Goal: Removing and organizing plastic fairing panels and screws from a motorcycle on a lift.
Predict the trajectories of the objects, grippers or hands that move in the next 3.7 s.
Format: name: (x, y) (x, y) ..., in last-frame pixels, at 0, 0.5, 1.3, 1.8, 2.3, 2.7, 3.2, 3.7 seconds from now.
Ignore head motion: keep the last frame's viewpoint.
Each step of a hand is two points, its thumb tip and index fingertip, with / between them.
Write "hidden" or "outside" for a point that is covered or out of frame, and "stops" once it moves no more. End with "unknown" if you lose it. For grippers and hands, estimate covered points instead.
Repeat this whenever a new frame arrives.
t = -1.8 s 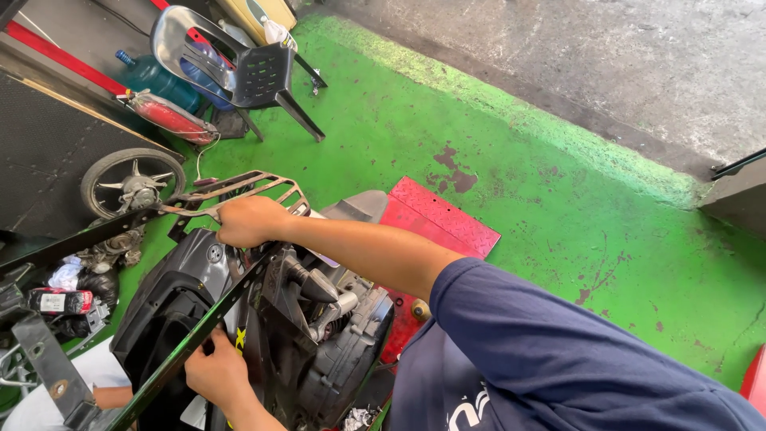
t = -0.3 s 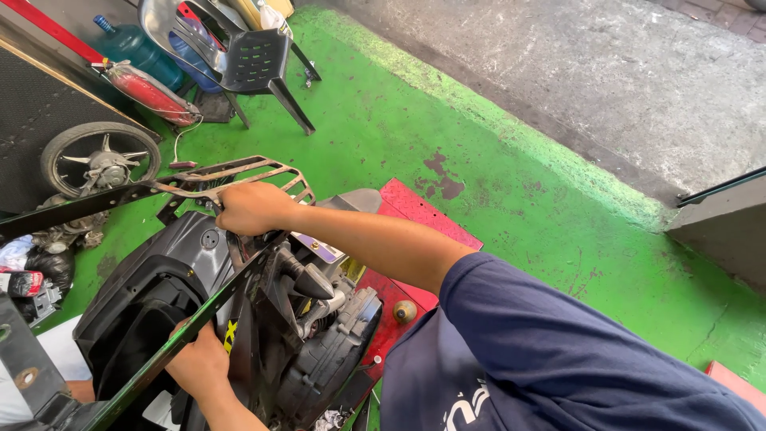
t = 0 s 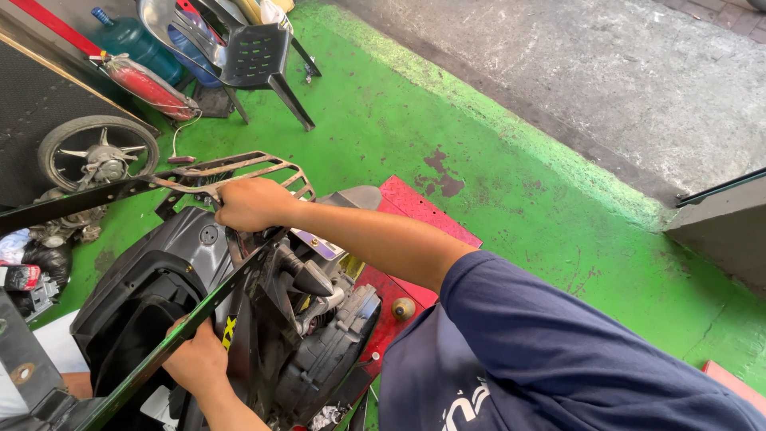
left hand: (201, 316)/(207, 322) (201, 320)/(207, 325) (201, 318)/(205, 329) (205, 324)/(198, 328) (204, 321)/(205, 330) (204, 321)/(205, 332) (204, 321)/(203, 332) (204, 322)/(207, 342)

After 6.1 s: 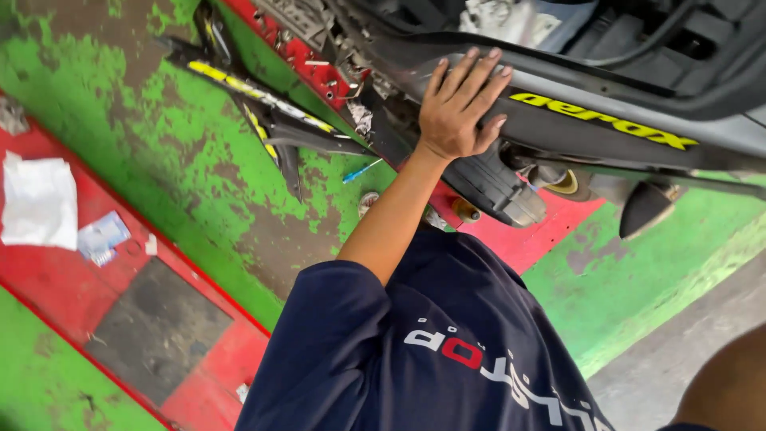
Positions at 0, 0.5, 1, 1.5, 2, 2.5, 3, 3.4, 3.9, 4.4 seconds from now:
black curved plastic center cover: (377, 42) (377, 42) (377, 42) (377, 42) (377, 42) (396, 59) (393, 39) (399, 56) (414, 71) (414, 75)
left hand: (501, 115)/(508, 68) (320, 185)/(321, 189) (218, 273)/(224, 278) (195, 210)/(198, 224) (338, 87)/(338, 102) (363, 32)/(364, 38) (367, 7)/(374, 19) (372, 11)/(377, 26) (386, 47)/(392, 51) (390, 46)/(393, 55)

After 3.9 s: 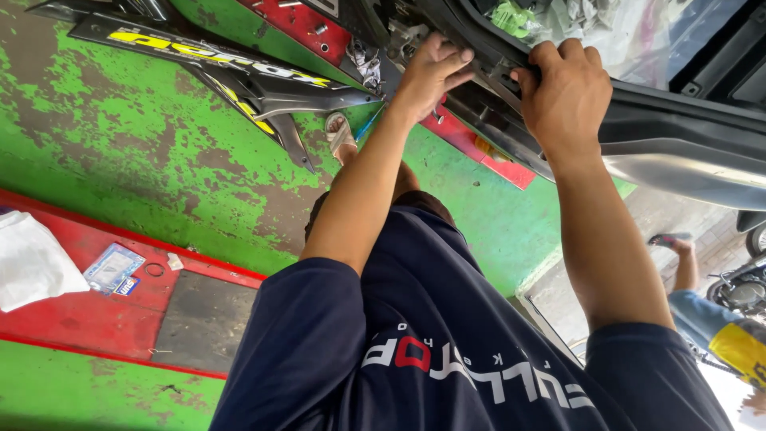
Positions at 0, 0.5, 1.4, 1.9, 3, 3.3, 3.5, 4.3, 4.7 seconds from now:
grey side fairing with yellow Aerox lettering: (682, 159) (682, 159) (682, 159) (682, 159) (672, 149) (668, 148) (664, 152) (668, 154) (664, 142)
black curved plastic center cover: (437, 18) (443, 28) (444, 25) (443, 29) (409, 31) (397, 40) (424, 41) (412, 30) (403, 38)
left hand: (466, 53)/(452, 37) (473, 53)/(470, 57) (480, 54)/(471, 50) (483, 61)/(470, 45) (458, 52)/(448, 57) (446, 64)/(433, 61) (460, 57)/(450, 56) (468, 43)/(464, 41) (468, 47)/(469, 45)
right hand: (518, 72)/(538, 67) (515, 70)/(529, 65) (527, 87)/(521, 60) (528, 86)/(533, 67) (566, 125)/(560, 128) (573, 129)/(564, 115) (574, 142)/(573, 120) (568, 151)/(571, 127) (564, 154)/(575, 122)

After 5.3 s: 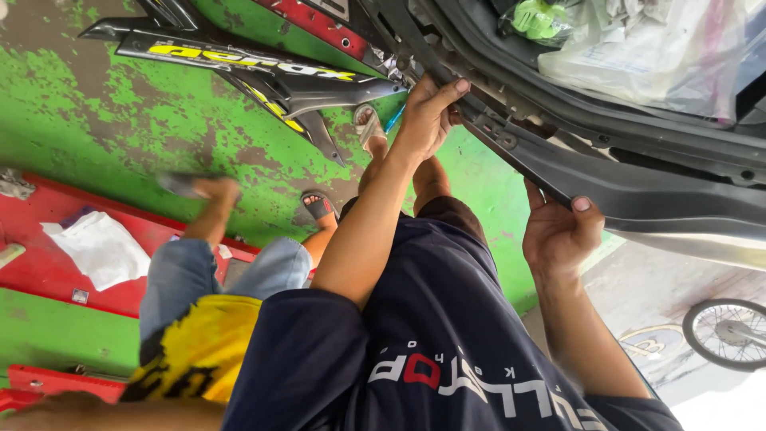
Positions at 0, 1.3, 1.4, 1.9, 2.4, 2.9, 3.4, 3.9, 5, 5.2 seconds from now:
grey side fairing with yellow Aerox lettering: (676, 213) (689, 212) (686, 217) (695, 230) (699, 230) (712, 217) (710, 222) (694, 221) (694, 204) (698, 198)
black curved plastic center cover: (413, 46) (383, 41) (391, 37) (400, 24) (403, 13) outside (404, 14) (408, 4) stops
left hand: (463, 86)/(462, 75) outside/(373, 1) outside outside outside outside outside (476, 95)/(473, 94) (534, 159)/(539, 90) (532, 171)/(587, 102)
right hand: (576, 203)/(581, 169) (584, 199)/(586, 162) (583, 202)/(586, 165) (595, 214)/(606, 171) (592, 211)/(590, 174) (595, 203)/(593, 167) (589, 210)/(602, 164) (571, 207)/(568, 212) (548, 167)/(561, 161) (543, 162)/(559, 151)

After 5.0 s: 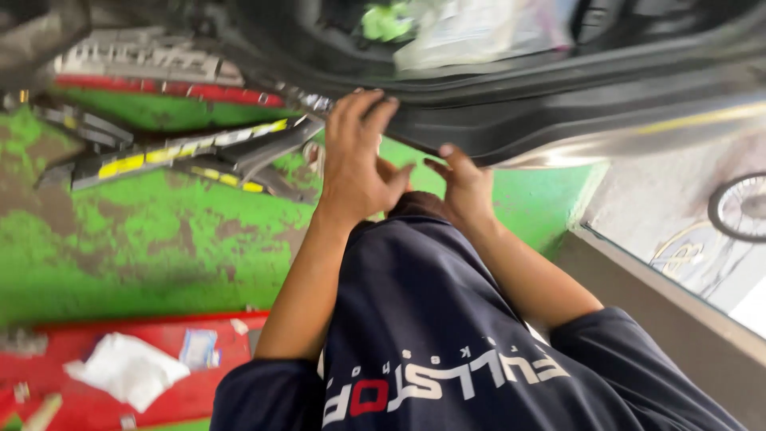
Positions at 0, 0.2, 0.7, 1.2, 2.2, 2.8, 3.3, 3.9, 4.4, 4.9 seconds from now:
grey side fairing with yellow Aerox lettering: (569, 129) (571, 120) (563, 117) (545, 125) (547, 125) (605, 121) (526, 136) (526, 136) hidden hidden
black curved plastic center cover: (257, 66) (257, 66) (257, 66) (257, 66) (257, 66) (257, 66) (257, 66) outside outside outside
left hand: (412, 149)/(377, 95) (426, 156)/(427, 86) (428, 149)/(396, 97) (372, 128)/(335, 86) (380, 127)/(349, 87) (436, 172)/(417, 101) (318, 44)/(289, 28) outside outside outside
right hand: (446, 145)/(460, 134) (433, 145)/(449, 128) (615, 118)/(613, 112) (631, 126)/(635, 108) (625, 132)/(630, 115) outside unknown

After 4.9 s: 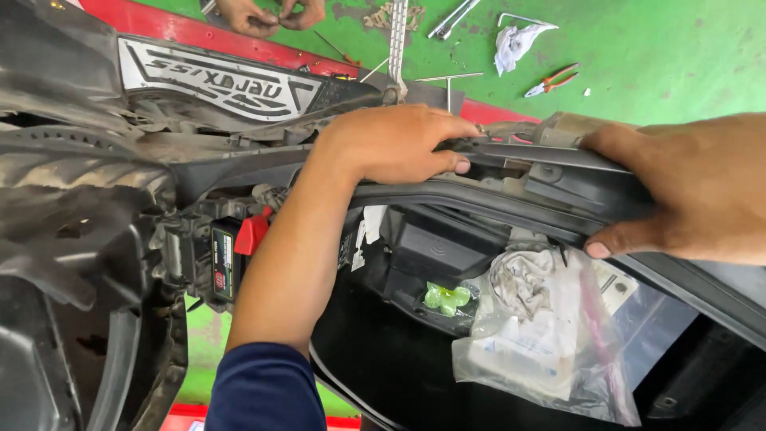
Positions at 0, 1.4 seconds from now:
dark grey side fairing with screw tab: (646, 198) (685, 180)
left hand: (462, 160)/(466, 134) (461, 147)/(481, 125)
right hand: (590, 240)/(596, 160) (617, 140)/(605, 132)

